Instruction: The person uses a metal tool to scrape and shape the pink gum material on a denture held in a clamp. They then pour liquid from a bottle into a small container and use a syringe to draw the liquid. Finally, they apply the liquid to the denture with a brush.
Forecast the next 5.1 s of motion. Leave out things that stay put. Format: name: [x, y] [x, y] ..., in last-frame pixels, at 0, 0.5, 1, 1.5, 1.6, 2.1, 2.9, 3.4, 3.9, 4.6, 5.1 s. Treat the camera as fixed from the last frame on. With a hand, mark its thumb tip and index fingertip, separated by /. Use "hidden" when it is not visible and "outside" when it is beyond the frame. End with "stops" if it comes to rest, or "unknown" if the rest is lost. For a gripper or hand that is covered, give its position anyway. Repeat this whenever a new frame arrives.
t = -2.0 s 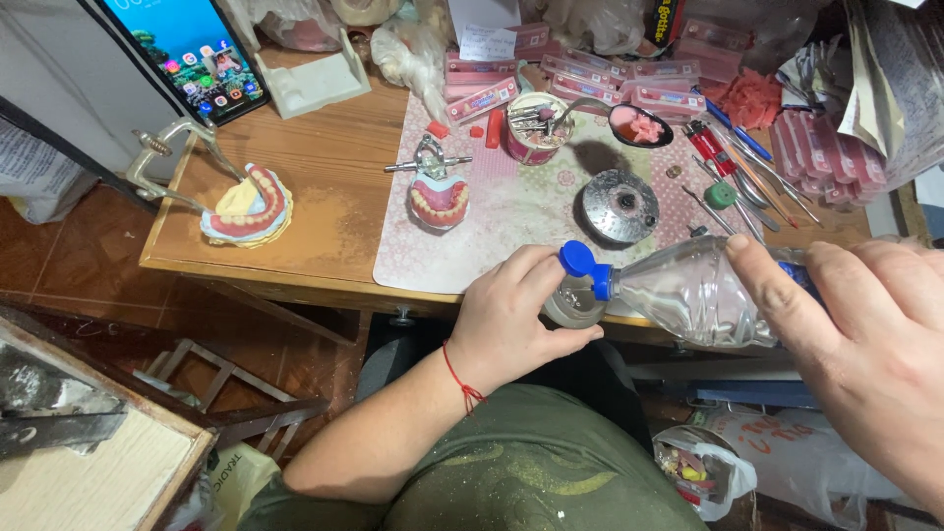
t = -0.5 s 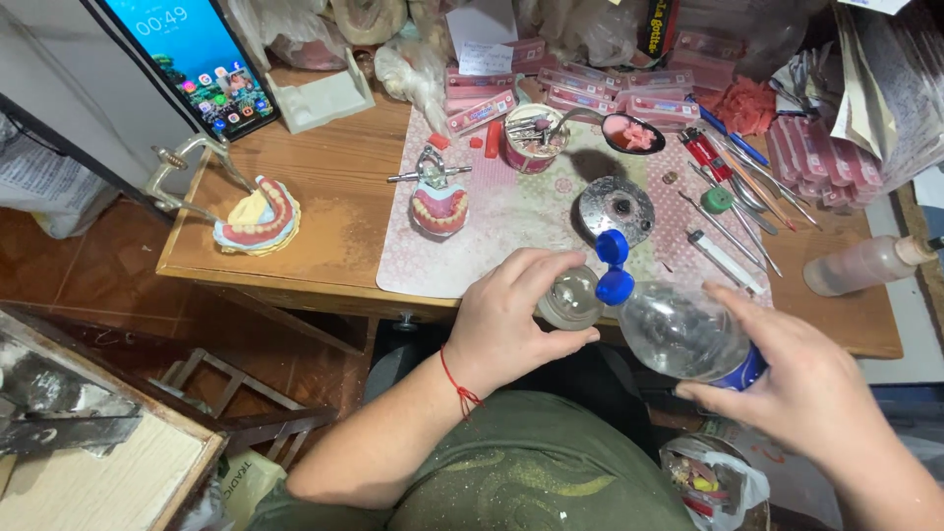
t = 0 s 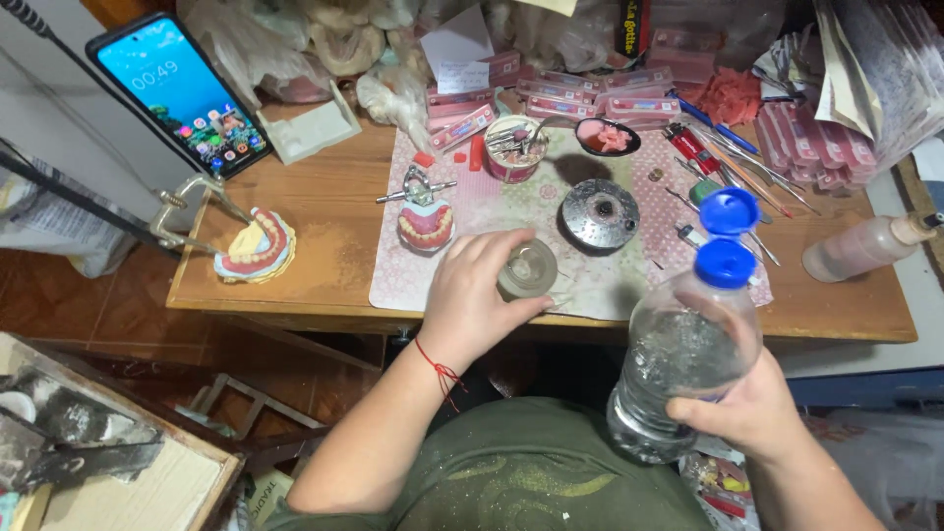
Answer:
clear plastic bottle with blue flip cap: [686, 358] [661, 393] [682, 410] [791, 440] [793, 443] [849, 437] outside hidden hidden hidden hidden
plastic syringe with white plunger: [690, 236] [690, 236] [690, 236] [690, 236] [690, 236] [690, 236] [690, 236] [690, 236] [690, 236] [737, 278] [613, 280]
left hand: [550, 306]/[531, 236] [543, 303]/[520, 226] [647, 495]/[643, 341] [716, 506]/[725, 406] [720, 506]/[731, 406] [798, 505]/[779, 397] [703, 384]/[687, 365] [707, 383]/[689, 363] [687, 411]/[664, 394] [504, 401]/[488, 392] [531, 301]/[510, 253]
right hand: [673, 409]/[684, 300] [652, 447]/[664, 346] [677, 474]/[689, 349] [914, 440]/[943, 353] [915, 438]/[931, 393] [809, 480]/[890, 388] outside outside outside [742, 296]/[759, 284] [626, 305]/[654, 277]

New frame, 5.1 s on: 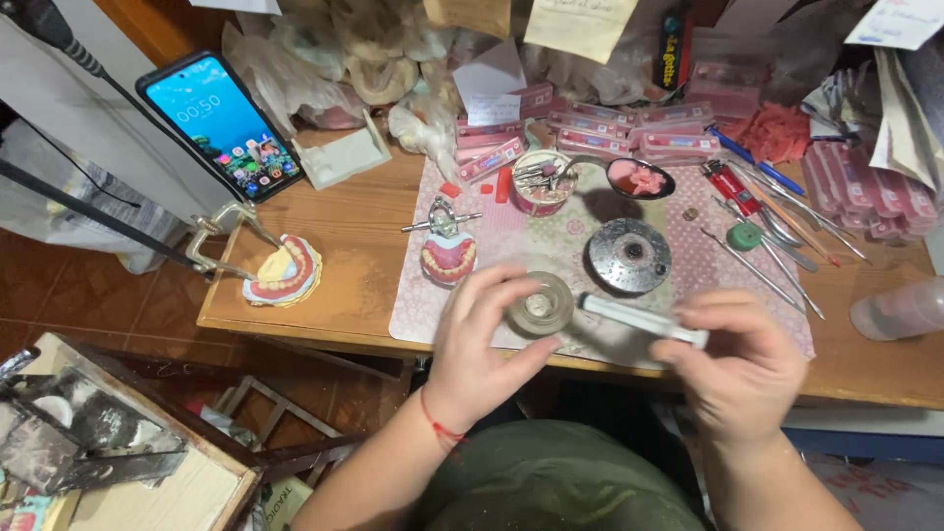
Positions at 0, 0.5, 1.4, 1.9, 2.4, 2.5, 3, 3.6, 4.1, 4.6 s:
plastic syringe with white plunger: [643, 320] [574, 316] [611, 328] [675, 297] [791, 273] [787, 276] [751, 261] [709, 262] [570, 306] [591, 312]
left hand: [556, 338]/[537, 288] [561, 320]/[564, 298] [559, 319]/[562, 296] [567, 320]/[548, 264] [565, 323]/[543, 263] [565, 324]/[543, 262] [565, 325]/[541, 263] [565, 323]/[540, 263] [560, 316]/[563, 287] [559, 315]/[564, 290]
right hand: [655, 349]/[688, 321] [576, 338]/[593, 309] [599, 338]/[592, 319] [664, 300]/[675, 290] [784, 270]/[801, 267] [778, 273]/[797, 269] [746, 272]/[879, 249] [750, 259]/[763, 255] [576, 317]/[583, 310] [630, 333]/[645, 321]

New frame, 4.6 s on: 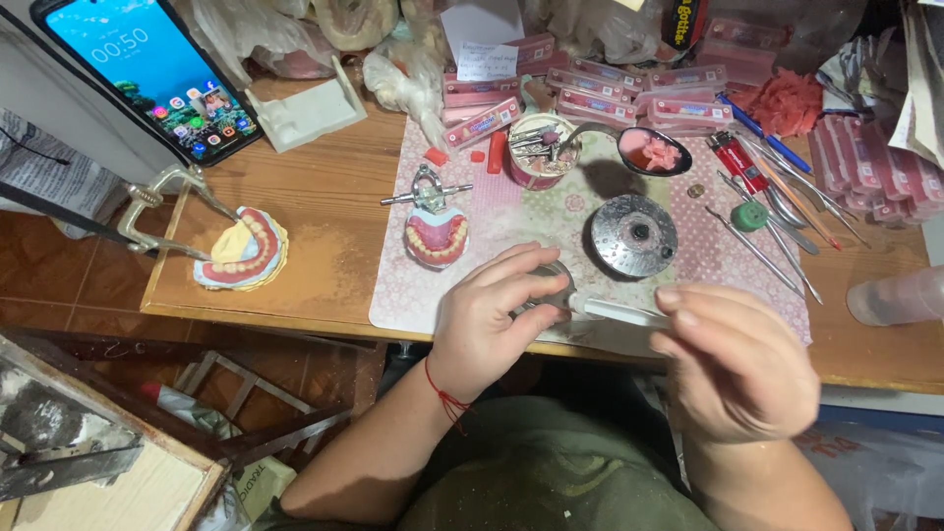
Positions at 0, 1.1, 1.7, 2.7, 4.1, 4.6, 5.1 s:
plastic syringe with white plunger: [602, 308] [748, 265] [802, 264] [721, 253] [610, 304] [693, 281] [811, 264]
left hand: [561, 306]/[568, 279] [567, 312]/[550, 253] [563, 315]/[544, 256] [564, 313]/[544, 256] [561, 307]/[566, 282] [569, 312]/[554, 254] [561, 313]/[548, 259]
right hand: [647, 334]/[664, 321] [754, 263]/[800, 257] [802, 259]/[853, 258] [761, 240]/[779, 242] [585, 315]/[610, 266] [680, 287]/[741, 254] [798, 261]/[884, 248]

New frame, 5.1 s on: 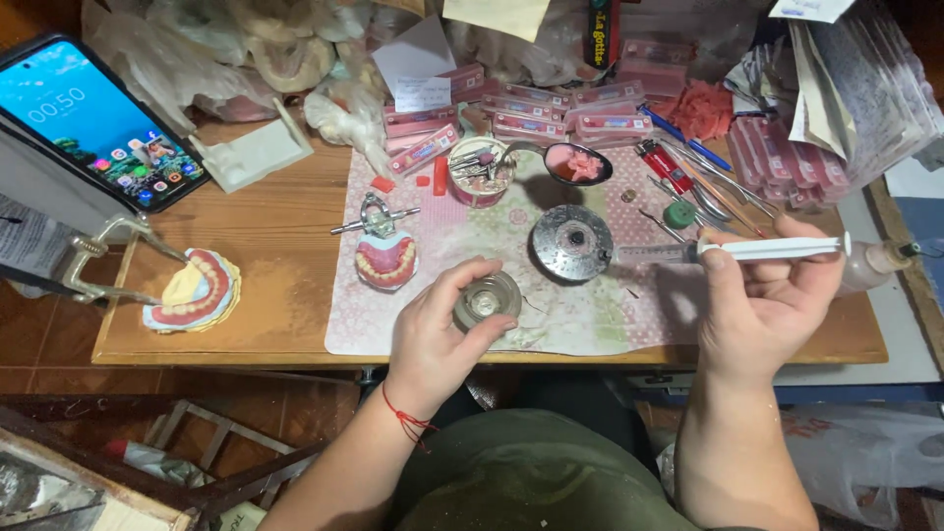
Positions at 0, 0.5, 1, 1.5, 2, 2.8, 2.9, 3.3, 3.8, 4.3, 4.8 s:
small round glass container: [487, 301] [489, 300] [487, 299] [491, 298] [487, 298] [485, 302] [484, 303] [485, 303] [486, 302] [486, 301] [500, 321]
plastic syringe with white plunger: [726, 251] [685, 242] [647, 245] [507, 305] [545, 308] [718, 255] [716, 254] [692, 244] [643, 246] [644, 270] [525, 330]
left hand: [509, 319]/[491, 269] [510, 321]/[490, 269] [511, 320]/[491, 268] [507, 315]/[506, 289] [502, 314]/[504, 296] [508, 321]/[488, 264] [509, 321]/[487, 264] [508, 322]/[488, 268] [508, 320]/[485, 264] [508, 324]/[483, 264] [522, 343]/[513, 290]
right hand: [714, 249]/[783, 230] [685, 246]/[785, 232] [689, 232]/[699, 236] [515, 318]/[517, 312] [585, 326]/[613, 302] [708, 251]/[776, 232] [704, 252]/[773, 235] [682, 247]/[815, 230] [678, 231]/[689, 236] [684, 271]/[699, 255] [571, 364]/[554, 345]

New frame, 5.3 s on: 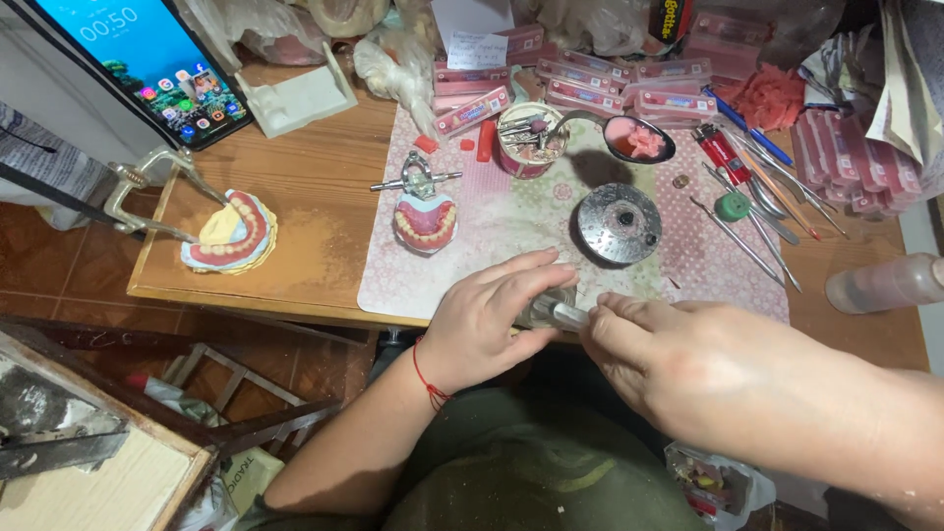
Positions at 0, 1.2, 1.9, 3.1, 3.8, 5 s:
small round glass container: [544, 307] [544, 292] [541, 292] [542, 299] [539, 286] hidden
plastic syringe with white plunger: [569, 316] [764, 249] [701, 237] [590, 297] [699, 235] hidden
left hand: [554, 327]/[563, 275] [562, 324]/[555, 253] [560, 322]/[556, 253] [556, 326]/[557, 255] [542, 317]/[545, 244] unknown
right hand: [615, 374]/[605, 353] [781, 252]/[817, 242] [744, 229]/[760, 222] [635, 321]/[631, 302] [739, 231]/[757, 237] [790, 250]/[786, 237]

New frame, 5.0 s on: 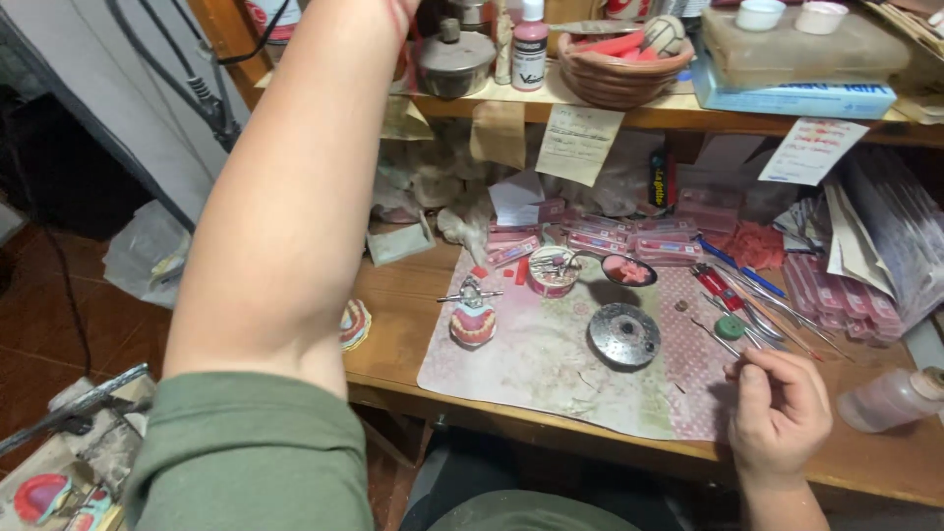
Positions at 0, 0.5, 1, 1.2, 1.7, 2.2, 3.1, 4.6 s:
small metal burner filler cap: [681, 305] [681, 305] [674, 311] [664, 315] [639, 351] [639, 358] hidden hidden
right hand: [751, 361]/[748, 352] [739, 360]/[736, 352] [679, 320]/[684, 316] [664, 315]/[691, 322] [646, 359]/[639, 348] [636, 355]/[665, 362] [636, 355]/[672, 367] [631, 342]/[658, 354]

